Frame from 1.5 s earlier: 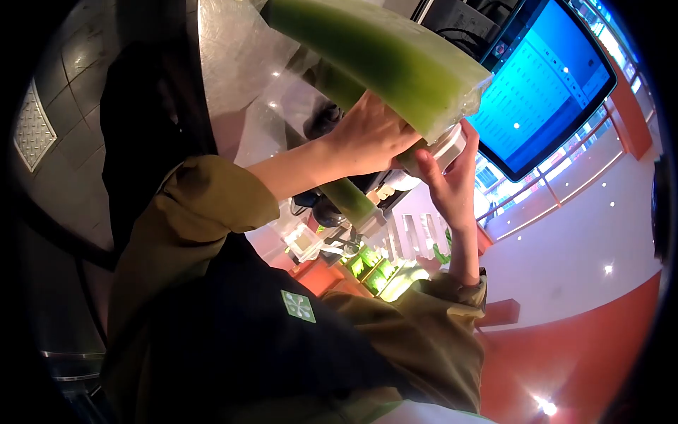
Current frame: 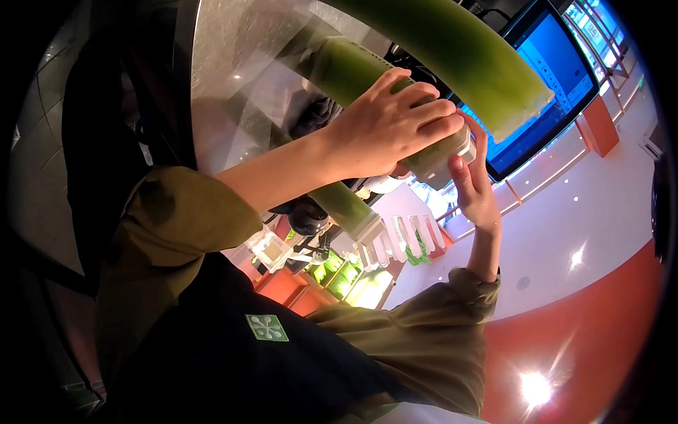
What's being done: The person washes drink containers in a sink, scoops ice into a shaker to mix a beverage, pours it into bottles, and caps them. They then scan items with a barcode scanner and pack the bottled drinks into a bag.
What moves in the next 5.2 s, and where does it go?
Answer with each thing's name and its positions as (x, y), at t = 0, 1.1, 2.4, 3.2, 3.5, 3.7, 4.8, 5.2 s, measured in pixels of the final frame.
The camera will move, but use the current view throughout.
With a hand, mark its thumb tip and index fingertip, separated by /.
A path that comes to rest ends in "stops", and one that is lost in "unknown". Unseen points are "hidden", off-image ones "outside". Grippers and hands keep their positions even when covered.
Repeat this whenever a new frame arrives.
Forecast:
square bottle of green drink: (371, 90) (371, 90) (368, 92) (368, 129) hidden hidden hidden (402, 108)
white square lid: (458, 151) (449, 158) (454, 153) hidden hidden hidden hidden (442, 155)
left hand: (405, 157)/(458, 124) (421, 177)/(470, 147) (399, 159)/(459, 122) (409, 183)/(467, 134) (404, 193)/(447, 144) (418, 185)/(454, 143) (400, 166)/(447, 106) (327, 187)/(346, 145)
right hand: (452, 158)/(462, 121) (451, 155)/(457, 116) (435, 152)/(456, 119) (492, 104)/(461, 104) (488, 107)/(461, 105) (496, 109)/(464, 97) (461, 271)/(467, 260) (298, 279)/(301, 273)

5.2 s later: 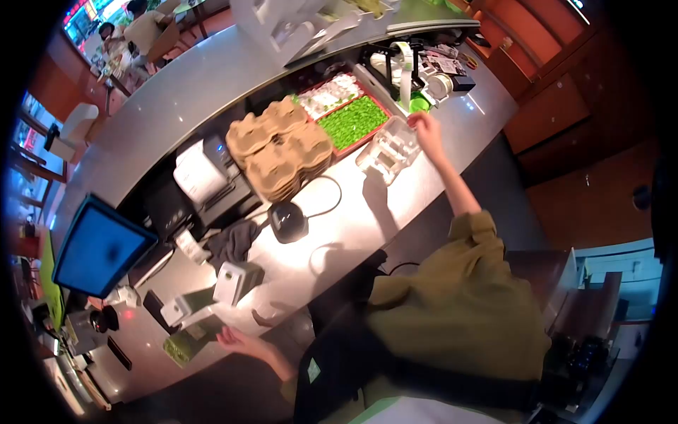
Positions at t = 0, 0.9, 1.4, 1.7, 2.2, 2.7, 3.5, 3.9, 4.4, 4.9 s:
white square lid: hidden hidden (452, 73) (218, 331) (178, 356) (165, 353) (164, 348) (164, 352) (162, 344) (163, 345)
left hand: (229, 329)/(216, 334) (310, 282)/(301, 281) (256, 344)/(247, 351) (199, 355)/(173, 361) (190, 361)/(165, 343) (191, 360)/(165, 343) (190, 362)/(163, 342) (188, 366)/(160, 347) (192, 366)/(164, 345) (191, 366)/(166, 344)
right hand: (417, 122)/(408, 118) (421, 68)/(415, 52) (434, 77)/(449, 62) (242, 337)/(216, 319) (185, 361)/(182, 345) (174, 358)/(174, 348) (169, 346)/(162, 329) (167, 347)/(163, 333) (168, 348)/(164, 331) (172, 350)/(163, 333)

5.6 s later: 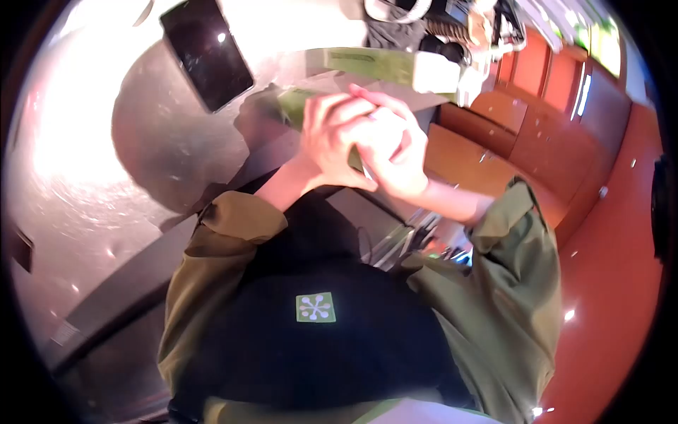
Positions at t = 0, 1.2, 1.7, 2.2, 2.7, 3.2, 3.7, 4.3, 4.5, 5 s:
square bottle of green drink: (318, 117) (381, 151) (422, 138) (422, 138) (422, 138) (422, 138) (422, 138) (422, 138) (422, 138) (413, 132)
square bottle of green drink: (390, 68) (390, 68) (390, 68) (390, 68) (390, 68) (390, 68) (454, 128) (402, 36) stops
square bottle of green drink: (446, 88) (446, 88) (454, 85) (441, 81) (451, 65) (461, 61) stops
white square lid: (379, 132) (401, 151) (417, 148) stops
white square lid: (436, 73) (436, 73) (436, 73) (436, 73) (436, 73) (467, 110) (488, 142) (443, 49) (449, 45) (452, 42)
black barcode scanner: hidden (463, 65) (463, 65) (462, 65) (439, 70) (442, 107) (429, 106) (409, 114) (405, 112) (386, 114)
left hand: (374, 170)/(377, 123) (395, 169)/(428, 120) (478, 119)/(498, 96) (467, 101)/(479, 82) (479, 81)/(478, 69) (482, 75)/(510, 77) (484, 156)/(499, 119) (441, 73)/(462, 27) (443, 75)/(473, 20) (407, 166)/(427, 109)
right hand: (356, 142)/(366, 94) (359, 169)/(382, 115) (484, 100)/(492, 85) (475, 80)/(493, 68) (453, 90)/(472, 68) (457, 127)/(475, 101) (453, 130)/(468, 100) (435, 140)/(450, 105) (432, 141)/(447, 105) (421, 145)/(435, 104)

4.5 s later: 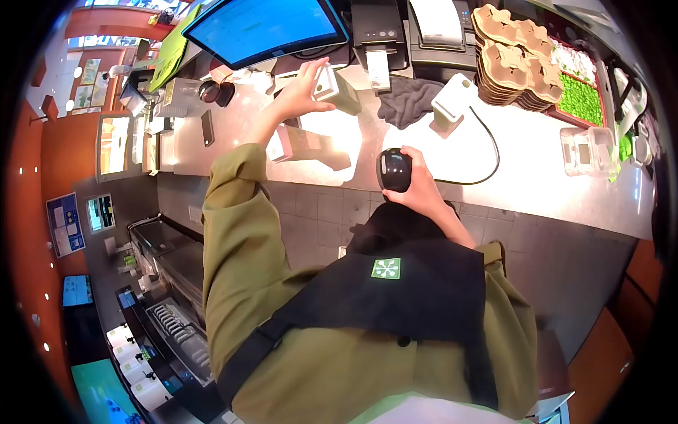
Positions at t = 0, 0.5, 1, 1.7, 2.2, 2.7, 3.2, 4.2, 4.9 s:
square bottle of green drink: (291, 144) (302, 145) (310, 146) (295, 121) stops
white square lid: (278, 144) (283, 144) (287, 138) (282, 114) stops
black barcode scanner: (395, 170) (370, 164) (394, 166) (510, 158) stops
left hand: (330, 106)/(326, 57) (284, 159)/(288, 123) (289, 155)/(299, 115) (278, 102)/(262, 78) (514, 210)/(514, 190) (525, 210)/(525, 195) (558, 142)/(551, 140) (551, 139)/(548, 139) (506, 96)/(505, 92)
right hand: (389, 191)/(405, 149) (366, 186)/(377, 144) (394, 186)/(410, 144) (523, 162)/(556, 136) (569, 61)/(571, 49) (572, 50)/(570, 46) (553, 150)/(550, 142) (554, 152)/(556, 133) (546, 129)/(549, 102)

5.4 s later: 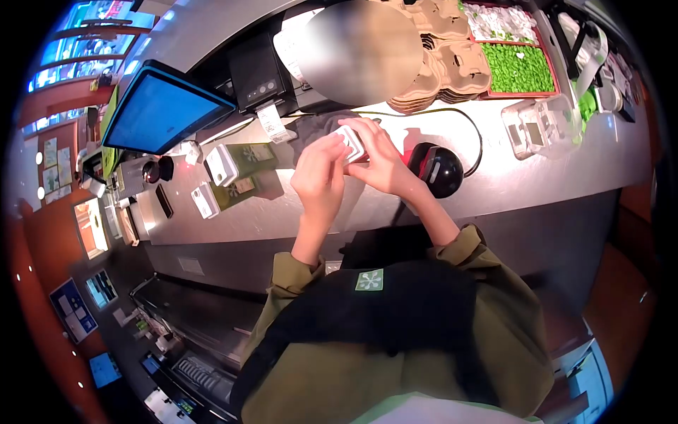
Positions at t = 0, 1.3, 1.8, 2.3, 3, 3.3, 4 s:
square bottle of green drink: (358, 146) (342, 151) stops
left hand: (344, 150)/(340, 147) (329, 193)/(337, 181) (312, 213)/(306, 201) (217, 183)/(213, 180) (229, 178)/(226, 177) (252, 216)/(242, 206) (317, 254)/(315, 247)
right hand: (346, 168)/(344, 121) (499, 134)/(500, 126) (311, 218)/(301, 204) (221, 168)/(213, 148) (260, 243)/(242, 227) (505, 147)/(515, 132) (505, 177)/(505, 173)

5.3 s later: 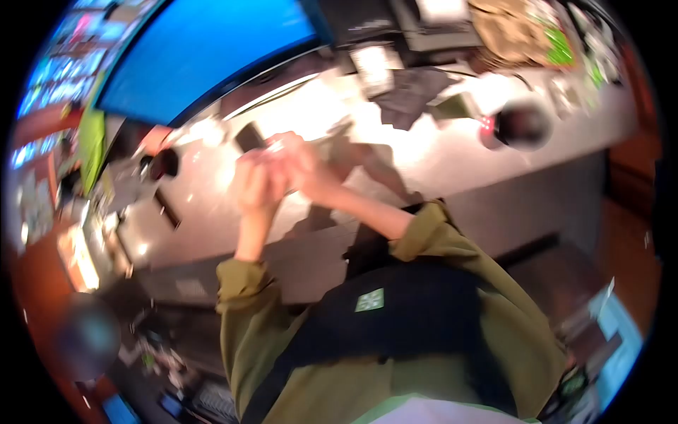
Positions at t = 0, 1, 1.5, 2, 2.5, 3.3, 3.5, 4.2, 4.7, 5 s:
green bag with black handles: hidden (537, 153) (496, 140) (523, 181) (578, 254) (574, 271) (565, 285) (537, 292) (554, 242) (547, 168)
left hand: (273, 159)/(271, 160) (504, 180)/(504, 170) (487, 151)/(478, 142) (522, 192)/(518, 186) (578, 278)/(590, 271) (586, 292)/(581, 280) (582, 277)/(583, 275) (586, 280)/(586, 270) (609, 232)/(606, 223) (628, 168)/(623, 153)
right hand: (281, 158)/(273, 141) (497, 234)/(496, 231) (496, 253)/(494, 250) (517, 187)/(522, 181) (585, 265)/(586, 258) (609, 279)/(609, 279) (587, 301)/(591, 301) (599, 268)/(591, 255) (605, 206)/(594, 199) (570, 154)/(561, 149)

